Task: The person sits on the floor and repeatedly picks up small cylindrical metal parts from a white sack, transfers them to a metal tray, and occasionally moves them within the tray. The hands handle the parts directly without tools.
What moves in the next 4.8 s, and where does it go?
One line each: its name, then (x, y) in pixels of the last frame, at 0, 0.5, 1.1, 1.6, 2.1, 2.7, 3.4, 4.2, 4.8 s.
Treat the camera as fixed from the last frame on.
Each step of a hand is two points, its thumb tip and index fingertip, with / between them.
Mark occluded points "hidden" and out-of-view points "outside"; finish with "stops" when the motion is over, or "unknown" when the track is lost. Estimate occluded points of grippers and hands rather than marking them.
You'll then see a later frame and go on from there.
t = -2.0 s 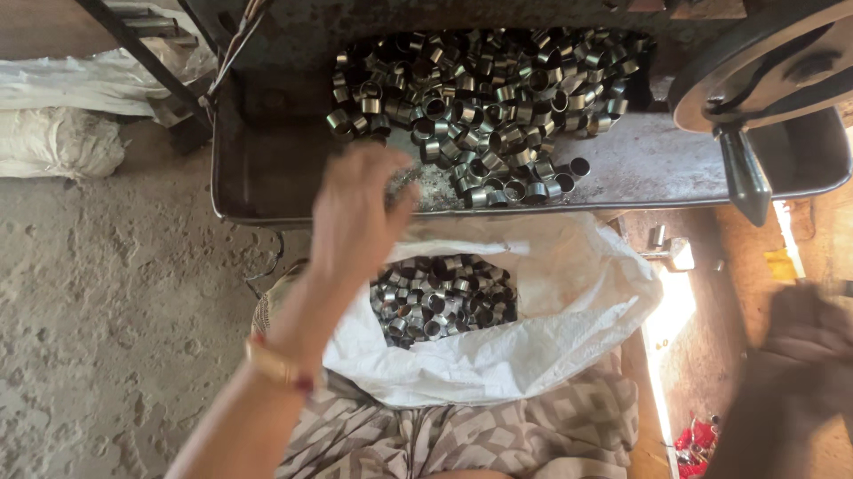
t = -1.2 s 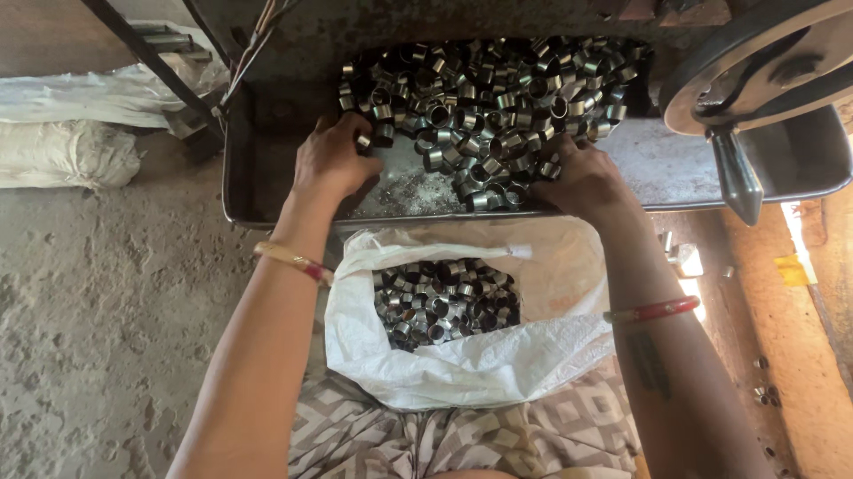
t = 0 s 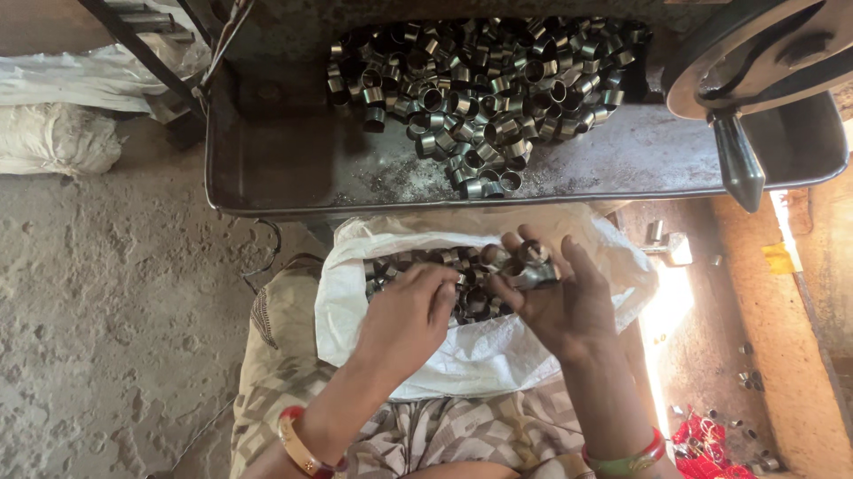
handful of steel rings: (522, 263) (498, 275) hidden hidden hidden hidden hidden hidden hidden
handful of steel rings: hidden (432, 139) (437, 135) (396, 128) (442, 250) (450, 288) hidden hidden hidden
handful of steel rings: hidden hidden (524, 162) (534, 134) (495, 234) (490, 286) (546, 287) (538, 306) (529, 303)
handful of steel rings: hidden hidden hidden hidden hidden hidden hidden (391, 127) (419, 230)
left hand: (451, 284)/(453, 274) (483, 181)/(448, 127) (460, 186)/(460, 140) (402, 158)/(404, 118) (432, 251)/(440, 240) (471, 309)/(459, 290) (477, 202)/(464, 180) (396, 171)/(403, 133) (392, 216)/(420, 198)
right hand: (571, 238)/(526, 233) (543, 267)/(493, 245) (497, 177)/(536, 120) (538, 131)/(544, 118) (519, 235)/(510, 217) (502, 296)/(490, 277) (562, 259)/(543, 258) (549, 280)/(530, 278) (542, 278)/(516, 277)

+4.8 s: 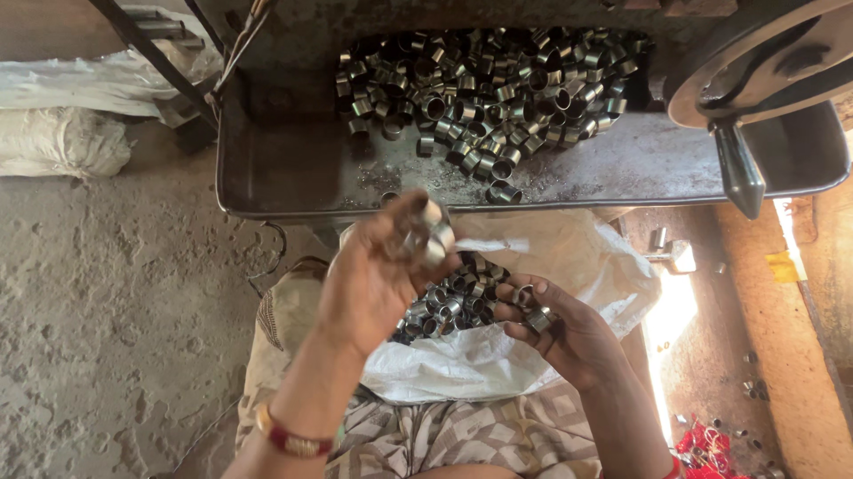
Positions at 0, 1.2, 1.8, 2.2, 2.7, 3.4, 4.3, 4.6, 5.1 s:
handful of steel rings: (530, 309) (485, 328) (491, 341) (504, 324) (472, 310) hidden hidden hidden hidden
handful of steel rings: hidden hidden (437, 123) (479, 282) (441, 292) (418, 288) (421, 326) (426, 330) (464, 312)
handful of steel rings: hidden hidden hidden hidden hidden hidden (511, 128) (564, 135) (515, 250)
left hand: (397, 222)/(425, 203) (445, 240)/(450, 206) (436, 147)/(448, 130) (475, 280)/(473, 258) (449, 311)/(436, 290) (431, 291)/(426, 290) (417, 290)/(428, 307) (418, 291)/(442, 303) (451, 273)/(477, 276)
right hand: (544, 283)/(518, 282) (503, 306)/(472, 300) (503, 315)/(475, 310) (525, 295)/(491, 283) (489, 299)/(480, 288) (466, 328)/(463, 280) (460, 157)/(484, 115) (569, 93)/(575, 95) (532, 243)/(518, 227)

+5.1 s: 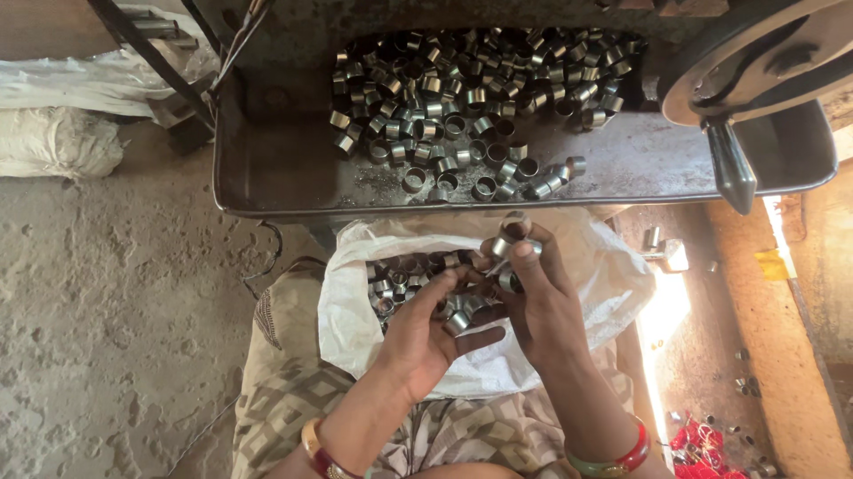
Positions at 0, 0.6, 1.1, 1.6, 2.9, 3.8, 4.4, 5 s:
handful of steel rings: (460, 313) (473, 343) hidden hidden hidden hidden hidden hidden
handful of steel rings: (509, 250) (504, 268) (529, 299) (524, 312) (470, 329) hidden hidden hidden
handful of steel rings: hidden hidden (421, 155) (441, 150) (456, 334) hidden hidden hidden
handful of steel rings: hidden hidden hidden hidden hidden (440, 161) (454, 174) (464, 181)
left hand: (446, 273)/(472, 277) (490, 315)/(497, 315) (452, 230)/(445, 212) (430, 161)/(442, 134) (465, 335)/(477, 325) (463, 172)/(461, 151) (468, 171)/(460, 153) (481, 166)/(462, 162)
right hand: (526, 243)/(512, 228) (525, 269)/(505, 255) (559, 280)/(532, 274) (552, 288)/(519, 282) (466, 355)/(465, 306) (683, 240)/(698, 222) (620, 163)/(647, 136) (523, 140)/(532, 117)

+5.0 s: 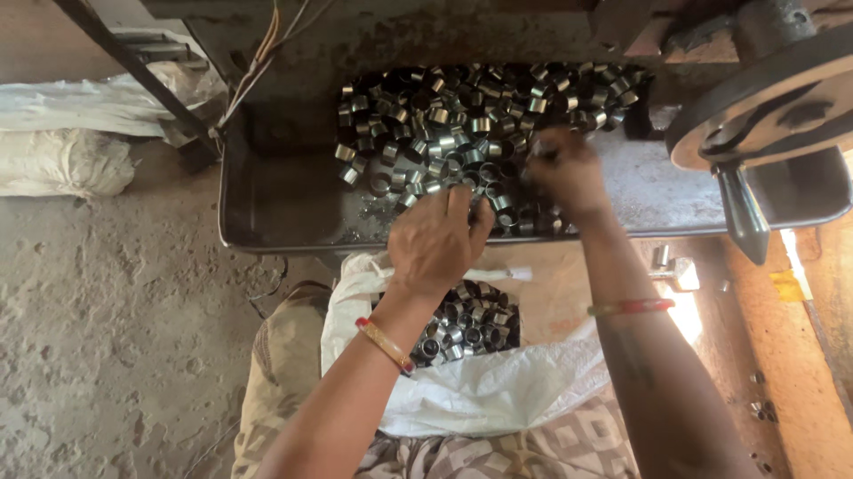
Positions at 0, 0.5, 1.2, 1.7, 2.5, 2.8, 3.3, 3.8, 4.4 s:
handful of steel rings: (467, 209) (481, 326) (430, 320) hidden hidden hidden hidden hidden hidden
handful of steel rings: (544, 157) (494, 282) hidden hidden hidden hidden hidden hidden hidden
handful of steel rings: hidden hidden hidden (373, 172) (386, 192) (426, 290) (459, 349) (420, 338) (427, 343)
handful of steel rings: hidden hidden (528, 221) (514, 208) (544, 254) (513, 314) (498, 365) (499, 327) hidden
left hand: (483, 195)/(465, 190) (443, 279)/(488, 285) (432, 311)/(427, 283) (414, 219)/(384, 154) (365, 178)/(382, 159) (412, 272)/(437, 253) (460, 348)/(475, 324) (407, 321)/(429, 305) (434, 351)/(431, 329)
right hand: (526, 161)/(535, 137) (497, 296)/(481, 257) (545, 199)/(570, 164) (508, 222)/(517, 189) (600, 228)/(537, 218) (548, 282)/(498, 271) (489, 336)/(473, 321) (502, 326)/(498, 291) (448, 219)/(505, 155)

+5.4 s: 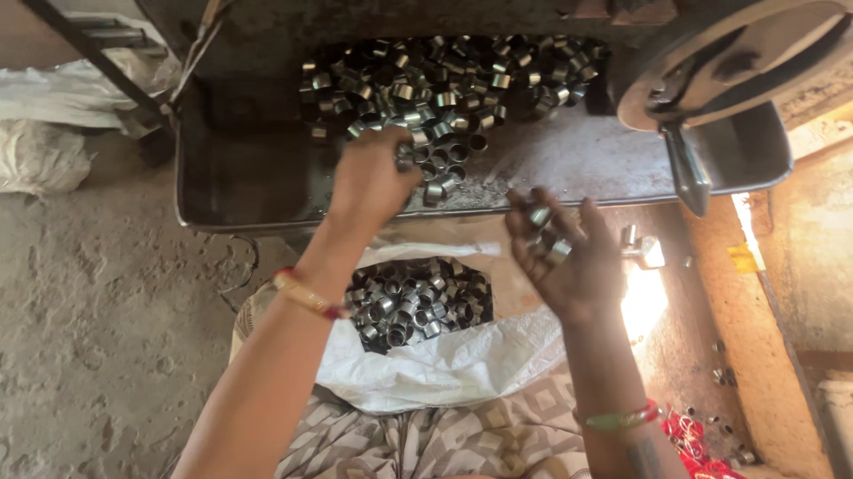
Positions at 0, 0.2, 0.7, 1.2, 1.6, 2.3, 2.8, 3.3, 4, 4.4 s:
handful of steel rings: (546, 233) (506, 275) (520, 287) (527, 283) (550, 314) (541, 331) (530, 332) (532, 329) (533, 266) (519, 291)
handful of steel rings: (404, 157) (421, 172) (425, 293) (421, 292) hidden hidden hidden hidden hidden hidden
handful of steel rings: hidden hidden hidden hidden (405, 145) (418, 154) (447, 146) (418, 160) (456, 310) (442, 313)
left hand: (420, 167)/(412, 126) (417, 168)/(416, 147) (400, 268)/(437, 263) (434, 292)/(432, 271) (443, 189)/(416, 132) (407, 139)/(397, 117) (461, 195)/(453, 149) (410, 140)/(415, 131) (428, 278)/(462, 284) (412, 284)/(447, 282)
right hand: (590, 200)/(540, 197) (549, 234)/(493, 237) (512, 277)/(496, 259) (518, 277)/(500, 255) (567, 274)/(528, 281) (549, 292)/(521, 297) (540, 294)/(510, 301) (545, 294)/(514, 299) (553, 259)/(516, 241) (513, 288)/(498, 260)

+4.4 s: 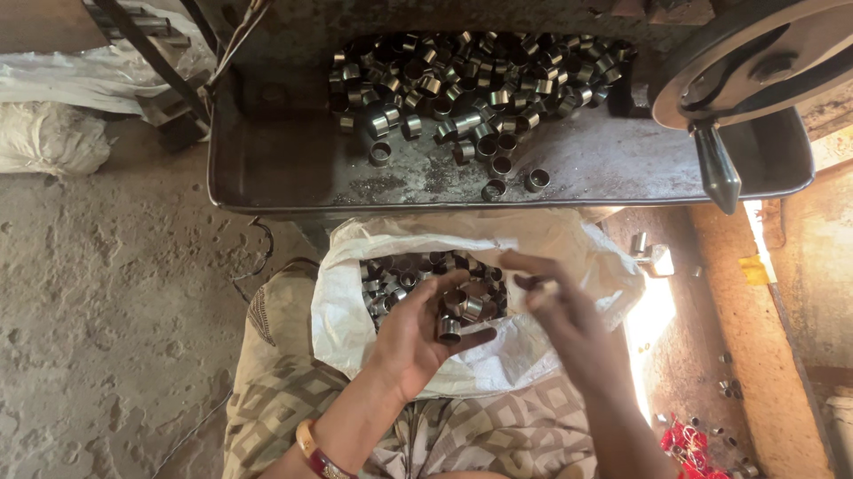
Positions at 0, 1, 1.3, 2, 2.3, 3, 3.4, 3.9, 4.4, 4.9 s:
handful of steel rings: (384, 130) (405, 140) (409, 138) (422, 278) (444, 292) (443, 318) (441, 318) (456, 300) (445, 306) hidden
handful of steel rings: hidden (524, 142) (539, 155) (550, 263) (539, 283) hidden hidden hidden hidden hidden
handful of steel rings: hidden hidden hidden hidden hidden (533, 127) (509, 164) (477, 257) (503, 257) hidden
left hand: (432, 282)/(466, 282) (405, 163)/(407, 124) (407, 160)/(412, 123) (414, 252)/(436, 248) (445, 289)/(450, 270) (416, 296)/(439, 295) (426, 286)/(440, 293) (436, 264)/(466, 267) (429, 267)/(468, 265) (459, 234)/(460, 215)
right hand: (536, 289)/(518, 262) (508, 179)/(513, 136) (540, 148)/(540, 136) (570, 241)/(540, 237) (557, 262)/(526, 257) (482, 155)/(534, 86) (497, 167)/(507, 155) (461, 246)/(463, 240) (521, 242)/(501, 243) (478, 191)/(508, 129)

